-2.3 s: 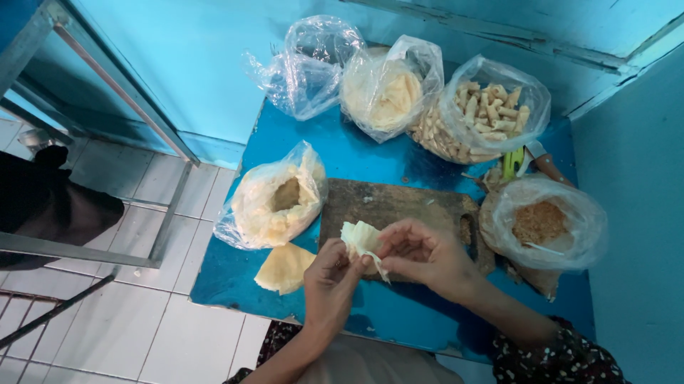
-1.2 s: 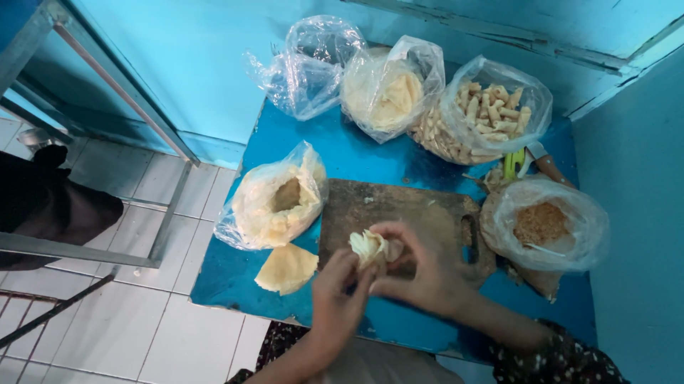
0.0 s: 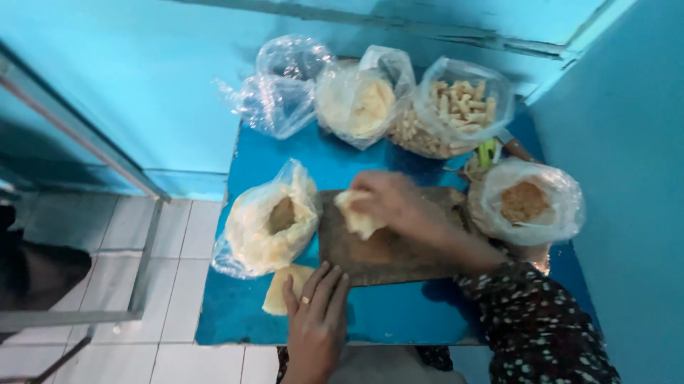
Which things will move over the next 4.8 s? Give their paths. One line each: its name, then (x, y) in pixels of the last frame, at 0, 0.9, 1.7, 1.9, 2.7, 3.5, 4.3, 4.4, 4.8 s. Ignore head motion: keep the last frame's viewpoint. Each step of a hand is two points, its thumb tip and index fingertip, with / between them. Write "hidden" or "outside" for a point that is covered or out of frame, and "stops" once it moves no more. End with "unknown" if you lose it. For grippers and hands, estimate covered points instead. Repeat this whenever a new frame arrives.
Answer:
stack of pale yellow pastry wrappers: (359, 213) (384, 228) (380, 252) (390, 264) (332, 286) (341, 286) (403, 280) (397, 281) (390, 281)
thin whitish wrapper sheet: hidden hidden hidden (417, 246) (398, 226) (399, 240) (410, 240) (410, 246) (412, 257)
left hand: (339, 302)/(343, 276) (381, 291)/(383, 271) (401, 268)/(402, 258) (398, 277)/(397, 276) (334, 296)/(338, 284) (341, 294)/(344, 280) (403, 297)/(396, 284) (408, 293)/(387, 263) (398, 262)/(392, 234)
right hand: (361, 205)/(362, 195) (425, 246)/(424, 226) (416, 253)/(411, 237) (419, 234)/(414, 230) (414, 219)/(403, 202) (413, 236)/(394, 210) (420, 235)/(408, 212) (424, 237)/(411, 215) (421, 248)/(409, 222)

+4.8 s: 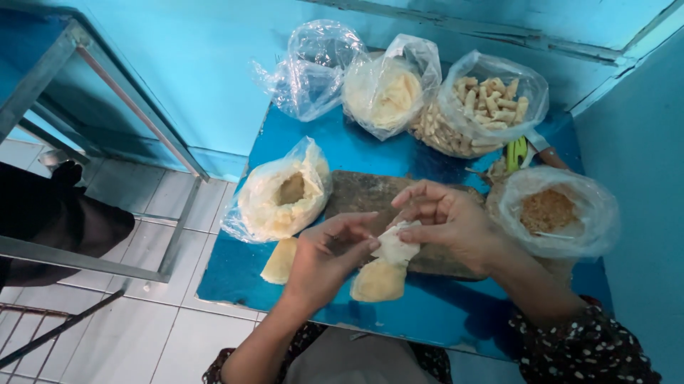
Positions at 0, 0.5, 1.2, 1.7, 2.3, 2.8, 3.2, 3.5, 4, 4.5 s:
thin whitish wrapper sheet: (397, 244) (383, 232) (363, 223) (360, 218) (343, 210) (380, 191) (372, 189) (372, 185) (373, 189) (373, 191)
left hand: (376, 245)/(376, 216) (362, 233)/(363, 208) (328, 256)/(335, 224) (312, 249)/(323, 228) (312, 242)/(312, 221) (363, 197)/(353, 163) (354, 194)/(361, 154) (349, 184)/(366, 156) (346, 213)/(351, 197) (346, 221)/(353, 201)
right hand: (405, 234)/(398, 206) (405, 219)/(401, 194) (395, 210)/(386, 203) (386, 235)/(373, 209) (349, 214)/(338, 197) (407, 180)/(398, 166) (387, 186)/(392, 177) (385, 182)/(390, 179) (381, 176)/(377, 170) (387, 191)/(383, 183)

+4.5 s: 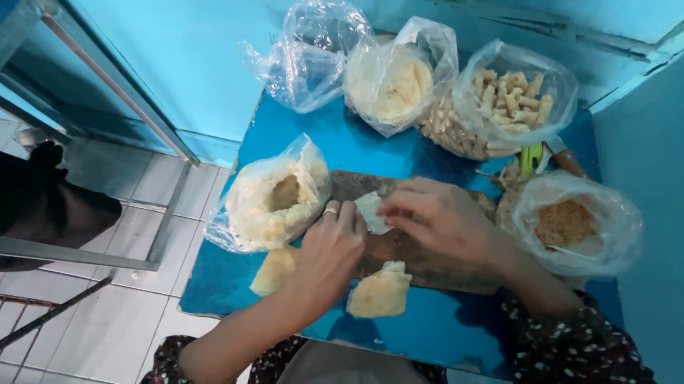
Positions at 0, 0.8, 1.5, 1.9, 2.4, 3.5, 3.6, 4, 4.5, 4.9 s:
stack of pale yellow pastry wrappers: (379, 292) (379, 292) (379, 292) (379, 292) (382, 295) (423, 221) (410, 215) (359, 228) (277, 249) (235, 271)
thin whitish wrapper sheet: (373, 212) (371, 195) (362, 195) stops
thin pale yellow wrapper sheet: hidden hidden hidden hidden hidden hidden hidden hidden (388, 222) (347, 249)
left hand: (341, 245)/(349, 222) (345, 229)/(349, 211) (503, 324)/(531, 307) (481, 317)/(520, 281) (362, 292)/(352, 256) (417, 245)/(416, 240) (406, 245)/(411, 243) (358, 253)/(359, 252) (251, 257)/(251, 242) (205, 285)/(208, 265)
right hand: (390, 216)/(385, 207) (369, 174)/(371, 167) (616, 158)/(635, 132) (519, 243)/(504, 217) (396, 294)/(377, 251) (445, 259)/(459, 226) (420, 256)/(434, 227) (382, 260)/(382, 239) (404, 213)/(393, 184) (373, 277)/(356, 249)

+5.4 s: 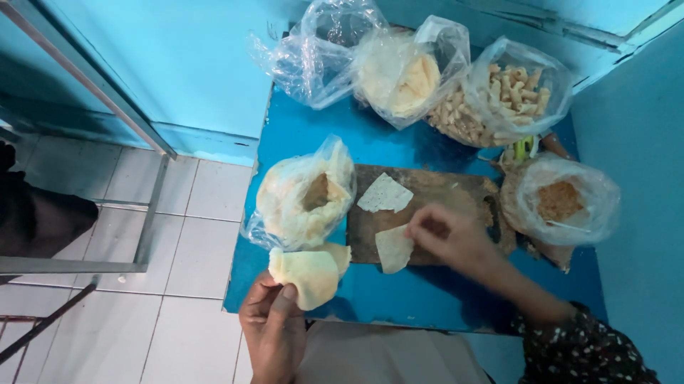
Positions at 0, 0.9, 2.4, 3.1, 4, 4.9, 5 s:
stack of pale yellow pastry wrappers: (306, 276) (307, 277) (321, 281) (303, 286) (312, 273) (320, 289) (319, 289)
thin pale yellow wrapper sheet: (394, 247) hidden (411, 226) (408, 219) (386, 200) (392, 202) (393, 215)
left hand: (288, 290)/(285, 271) (289, 289)/(290, 272) (302, 294)/(304, 285) (285, 300)/(288, 290) (295, 287)/(298, 277) (301, 302)/(306, 293) (301, 302)/(304, 293)
right hand: (414, 231)/(413, 227) (389, 225)/(400, 212) (424, 229)/(431, 219) (424, 210)/(419, 196) (393, 225)/(394, 208) (423, 193)/(419, 177) (418, 197)/(414, 181)

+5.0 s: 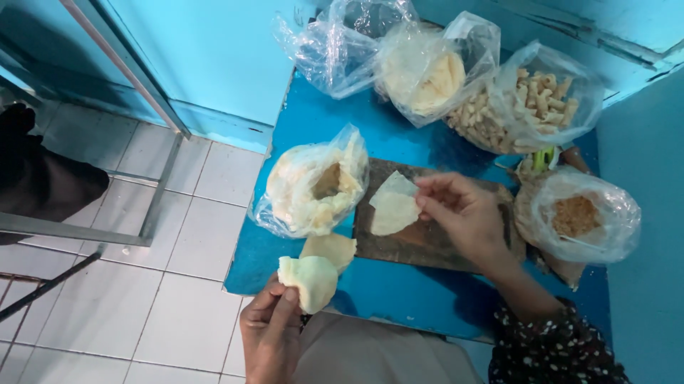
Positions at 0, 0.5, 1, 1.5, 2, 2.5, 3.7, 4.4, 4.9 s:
stack of pale yellow pastry wrappers: (310, 282) (336, 277) (357, 275) (380, 266) (382, 262) (382, 263) (393, 279) (442, 281) (484, 283)
left hand: (290, 293)/(294, 285) (313, 287)/(317, 281) (334, 282)/(342, 277) (372, 274)/(373, 272) (382, 273)/(377, 263) (383, 275)/(376, 270) (361, 273)/(371, 267) (442, 292)/(411, 228) (435, 269)/(424, 222)
right hand: (421, 199)/(419, 182) (434, 210)/(432, 198) (396, 228)/(390, 213) (393, 292)/(396, 256) (395, 273)/(392, 240) (395, 273)/(392, 245) (499, 262)/(485, 251) (480, 260)/(488, 232) (472, 261)/(476, 239)

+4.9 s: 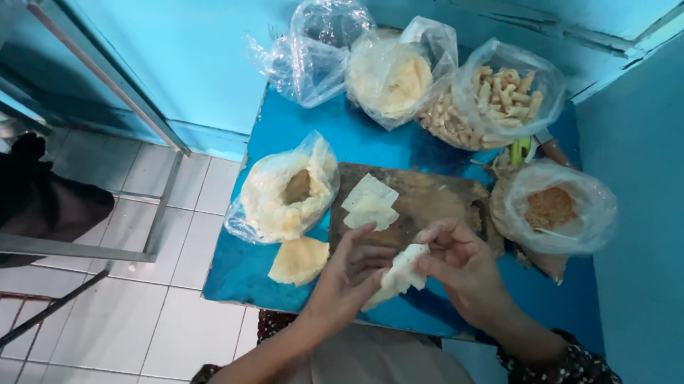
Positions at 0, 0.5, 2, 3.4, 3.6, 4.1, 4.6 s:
thin pale wrapper sheet: (407, 268) (389, 249) (387, 236) stops
left hand: (382, 272)/(374, 225) (371, 248)/(371, 210) (356, 244)/(357, 224) (361, 226)/(359, 195) stops
right hand: (423, 263)/(427, 240) (413, 249)/(415, 237) (325, 177)/(301, 166) (398, 200)/(377, 164) (412, 183)/(396, 148) (420, 204)/(396, 189) (413, 231)/(394, 213)

